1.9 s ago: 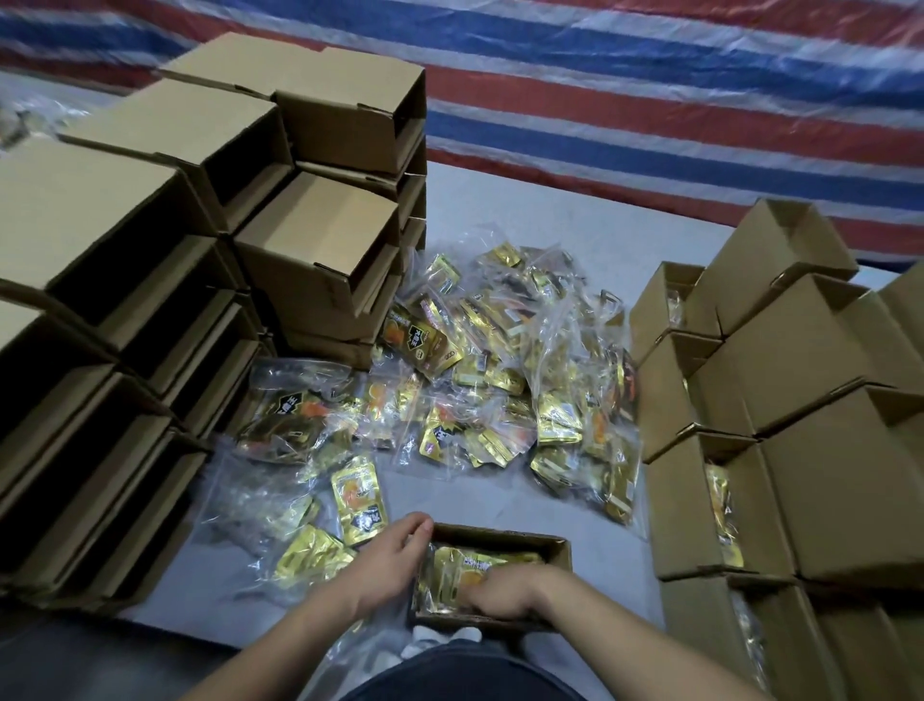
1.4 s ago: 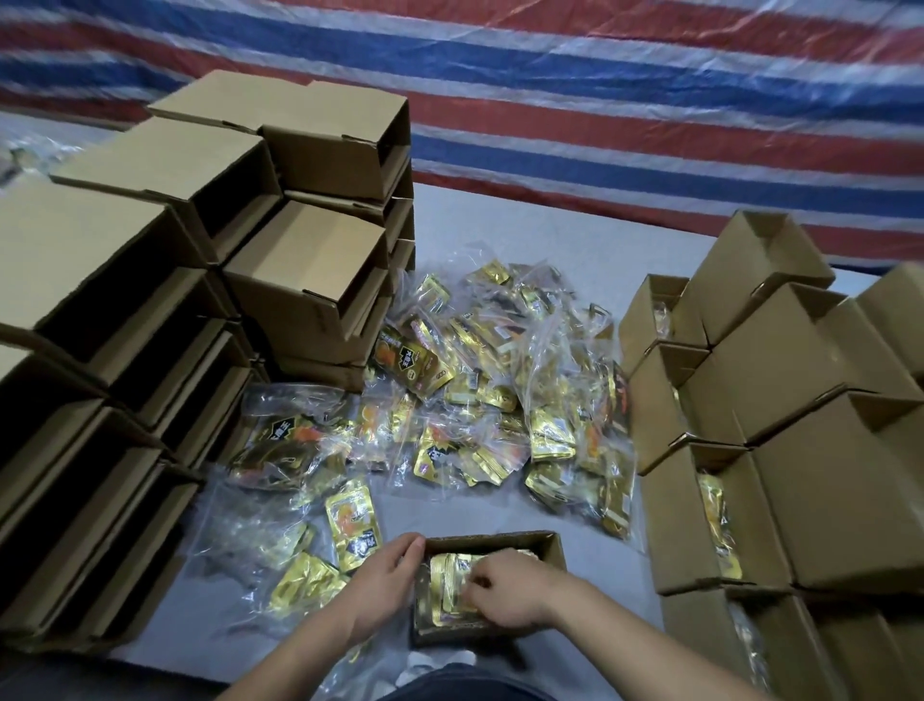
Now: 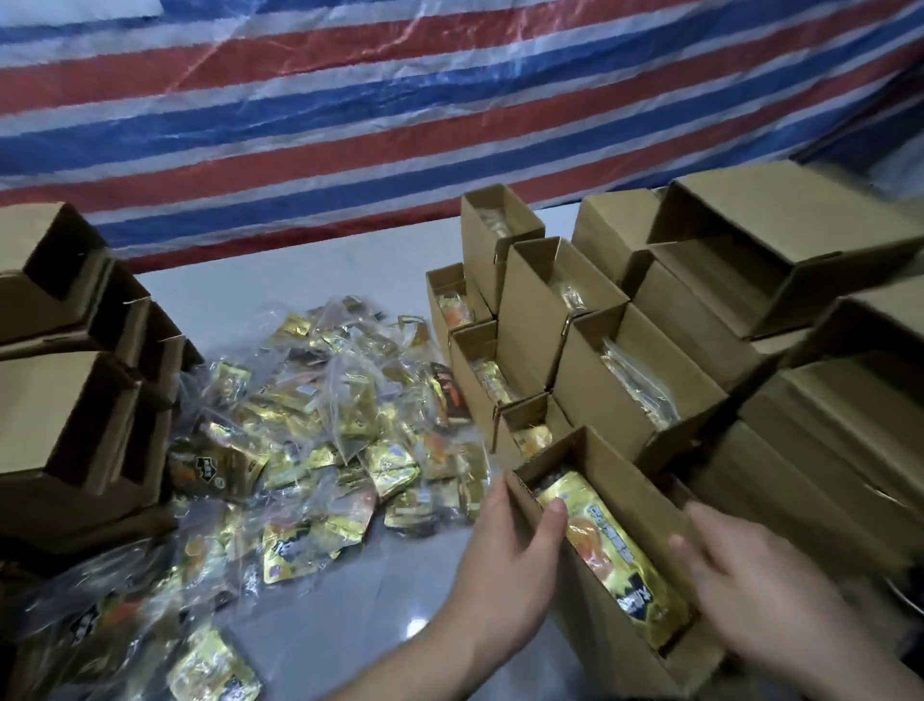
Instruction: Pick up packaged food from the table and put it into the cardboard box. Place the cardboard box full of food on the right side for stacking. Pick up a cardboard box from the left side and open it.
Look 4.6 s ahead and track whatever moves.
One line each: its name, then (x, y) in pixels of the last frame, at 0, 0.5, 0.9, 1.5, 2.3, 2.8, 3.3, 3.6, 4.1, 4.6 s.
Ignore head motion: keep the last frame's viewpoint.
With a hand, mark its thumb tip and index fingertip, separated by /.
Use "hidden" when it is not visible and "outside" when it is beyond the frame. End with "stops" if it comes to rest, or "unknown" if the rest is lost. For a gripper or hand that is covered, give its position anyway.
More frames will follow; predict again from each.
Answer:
open cardboard box: (614, 564) (739, 568) (735, 520) (744, 521) (652, 508) stops
clear bag of gold snack packets: (609, 556) (747, 560) (748, 514) (737, 490) hidden hidden hidden hidden hidden hidden
open cardboard box: (36, 267) (36, 267) (36, 267) (36, 267) (36, 267) (36, 267) (36, 267) (36, 267) outside (5, 269)
left hand: (558, 492)/(517, 435) (701, 491)/(636, 453) (710, 467)/(678, 460) (720, 460)/(659, 447) (291, 564)/(297, 571) outside (109, 564)/(80, 549) outside outside (25, 277)/outside
right hand: (664, 529)/(673, 532) (812, 559)/(810, 560) (825, 512)/(826, 494) (788, 486)/(796, 459) (380, 479)/(386, 440) (362, 610)/(365, 572) (269, 564)/(272, 522) (95, 465)/(101, 407) (41, 266)/outside (92, 249)/(33, 203)

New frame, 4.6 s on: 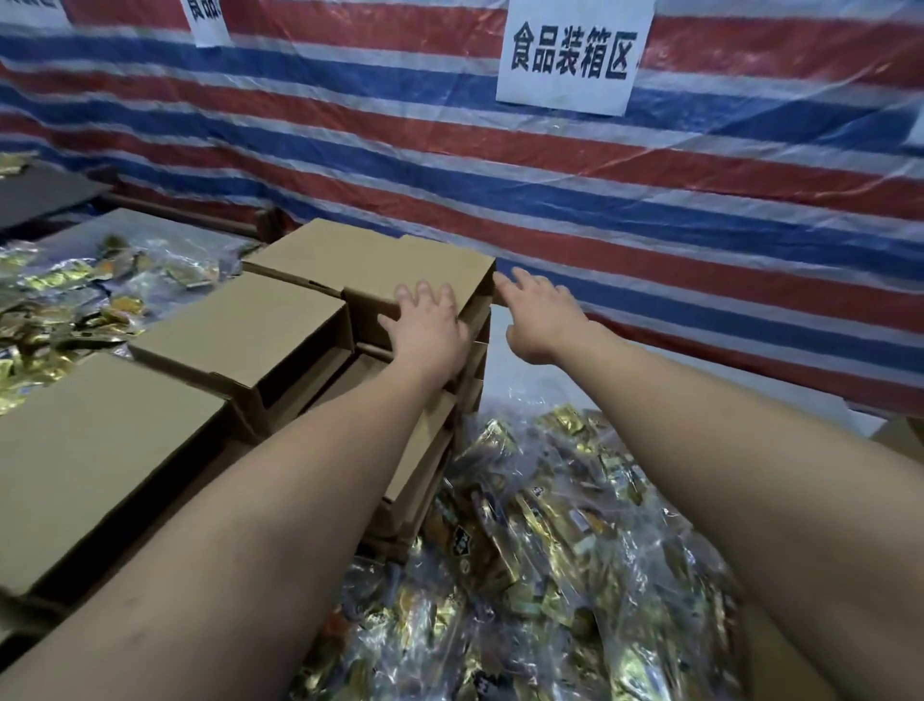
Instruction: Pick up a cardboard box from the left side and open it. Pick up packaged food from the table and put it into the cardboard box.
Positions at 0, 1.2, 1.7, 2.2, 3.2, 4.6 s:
open cardboard box: (426, 289) outside outside outside outside outside
clear bag of gold snack packets: (421, 631) (421, 631) (421, 631) (421, 631) (502, 581) outside
left hand: (456, 321)/(441, 285) outside outside outside/(507, 691) (509, 574)/(503, 571) outside
right hand: (517, 322)/(499, 266) outside outside outside (629, 693)/(626, 691) outside

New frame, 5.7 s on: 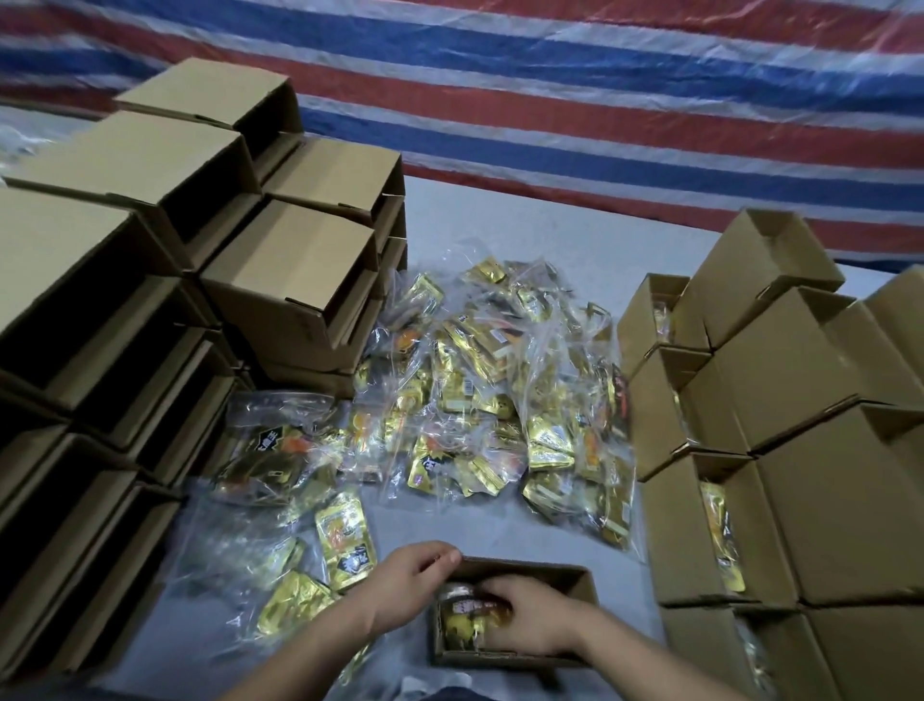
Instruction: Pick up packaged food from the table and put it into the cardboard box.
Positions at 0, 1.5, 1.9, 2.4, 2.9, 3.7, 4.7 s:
clear bag of gold snack packets: (476, 619) (495, 634) (495, 634) (495, 634) (495, 634) (495, 634) hidden
clear bag of gold snack packets: (614, 502) (607, 494) (606, 494) (615, 435) (601, 424) (572, 536) (473, 606)
left hand: (458, 553)/(466, 571) (617, 493)/(608, 493) (629, 477)/(636, 486) (642, 419)/(648, 432) (636, 399)/(626, 389) (462, 537)/(463, 516) (454, 547)/(462, 556)
right hand: (476, 633)/(470, 598) (653, 456)/(641, 458) (640, 459)/(632, 468) (641, 371)/(610, 392) (639, 375)/(587, 376) (552, 578)/(534, 473) (470, 629)/(457, 580)

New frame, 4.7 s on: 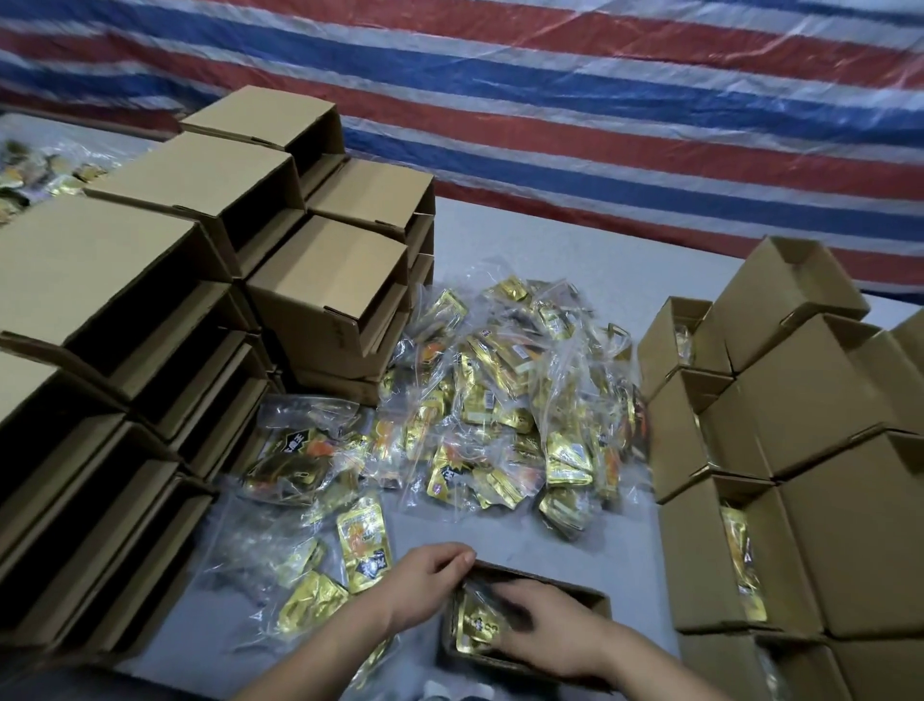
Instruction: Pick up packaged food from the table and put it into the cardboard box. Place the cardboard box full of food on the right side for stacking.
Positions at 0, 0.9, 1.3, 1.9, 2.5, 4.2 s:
open cardboard box: (525, 624) (515, 603) (584, 525) (703, 308) (715, 312) (715, 306)
clear bag of gold snack packets: (488, 619) (527, 611) (613, 532) (723, 291) (731, 287) (738, 280)
left hand: (473, 554)/(480, 564) (514, 529)/(520, 540) (607, 511)/(552, 498) (704, 271)/(688, 272) (711, 271)/(714, 283) (407, 476)/(416, 476)
right hand: (487, 637)/(475, 588) (574, 593)/(574, 585) (661, 524)/(659, 522) (763, 289)/(771, 278) (769, 290)/(782, 257) (471, 515)/(466, 516)

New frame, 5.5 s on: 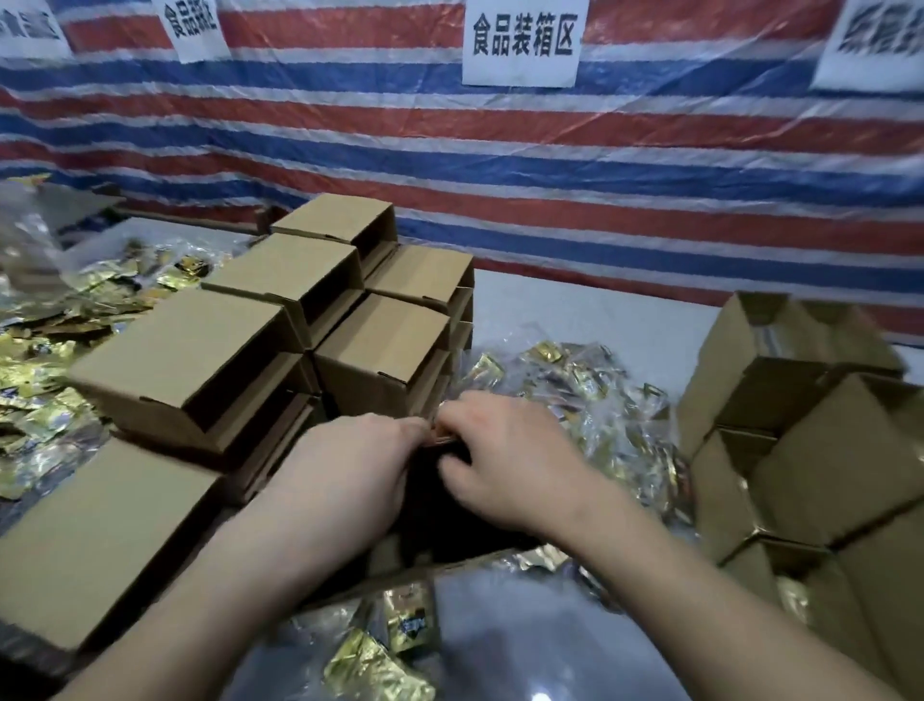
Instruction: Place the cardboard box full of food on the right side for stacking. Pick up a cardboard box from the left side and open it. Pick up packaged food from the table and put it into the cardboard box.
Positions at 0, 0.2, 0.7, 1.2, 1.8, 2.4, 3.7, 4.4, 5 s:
open cardboard box: (411, 520) (576, 557) outside (559, 686) (568, 686) (567, 683) (567, 683) (569, 693) (578, 693)
clear bag of gold snack packets: hidden hidden (658, 535) (658, 535) (659, 523) (655, 513) (647, 564) (535, 673) (541, 682)
left hand: (359, 468)/(381, 455) (535, 475)/(525, 472) (555, 611)/(547, 620) (582, 594)/(569, 595) (555, 585)/(541, 589) (631, 514)/(627, 530) (568, 563)/(568, 539) (507, 605)/(516, 615) (513, 606)/(517, 631)
right hand: (438, 456)/(443, 449) (615, 505)/(634, 511) (617, 663)/(629, 671) (608, 664)/(624, 692) (642, 520)/(656, 523) (662, 518)/(662, 529) (621, 593)/(617, 524) outside/(532, 646) (532, 682)/outside

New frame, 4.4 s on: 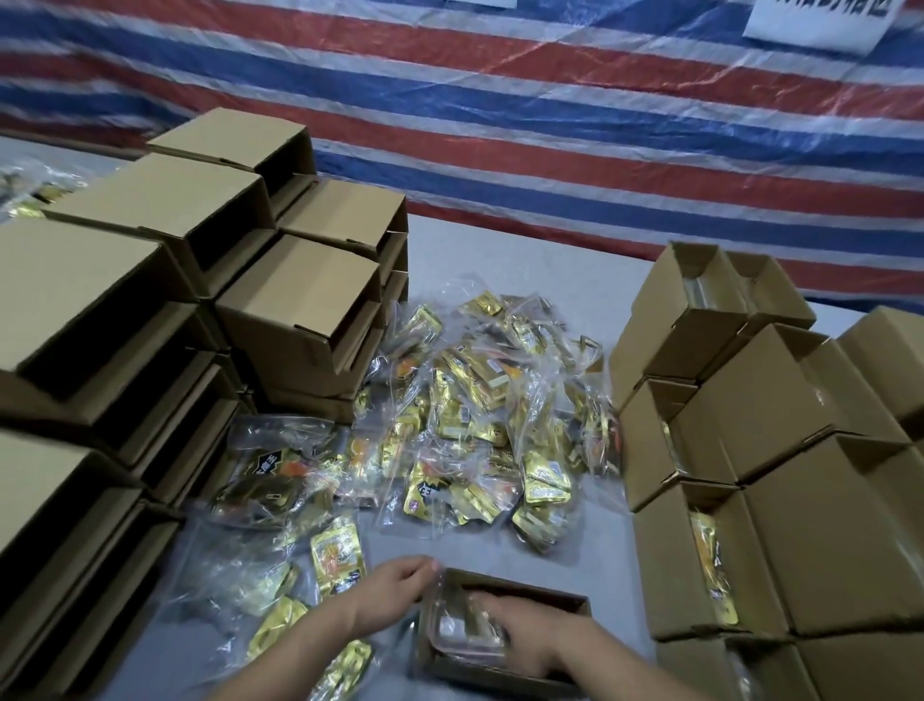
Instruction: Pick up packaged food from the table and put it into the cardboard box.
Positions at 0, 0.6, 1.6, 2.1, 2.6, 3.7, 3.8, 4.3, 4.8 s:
open cardboard box: (502, 633) (511, 632) (514, 603) (514, 603) (514, 603) (514, 603) (514, 603) (503, 622) (517, 612)
clear bag of gold snack packets: (469, 624) (475, 632) (510, 614) (510, 614) (510, 614) (510, 614) (510, 614) hidden hidden
clear bag with black, red and gold snack packets: (605, 438) (605, 438) (605, 438) (605, 434) (600, 437) (588, 413) (601, 415) (515, 587) (496, 605)
left hand: (441, 562)/(451, 570) (447, 563)/(451, 585) (540, 458)/(543, 472) (617, 425)/(601, 428) (622, 437)/(607, 440) (606, 366)/(602, 390) (602, 394)/(585, 392) (444, 564)/(453, 567) (450, 556)/(459, 558)
right hand: (488, 648)/(467, 597) (465, 632)/(474, 647) (554, 532)/(566, 566) (638, 447)/(656, 430) (653, 433)/(659, 425) (589, 363)/(544, 371) (596, 380)/(557, 372) (533, 597)/(496, 537) (504, 620)/(472, 576)

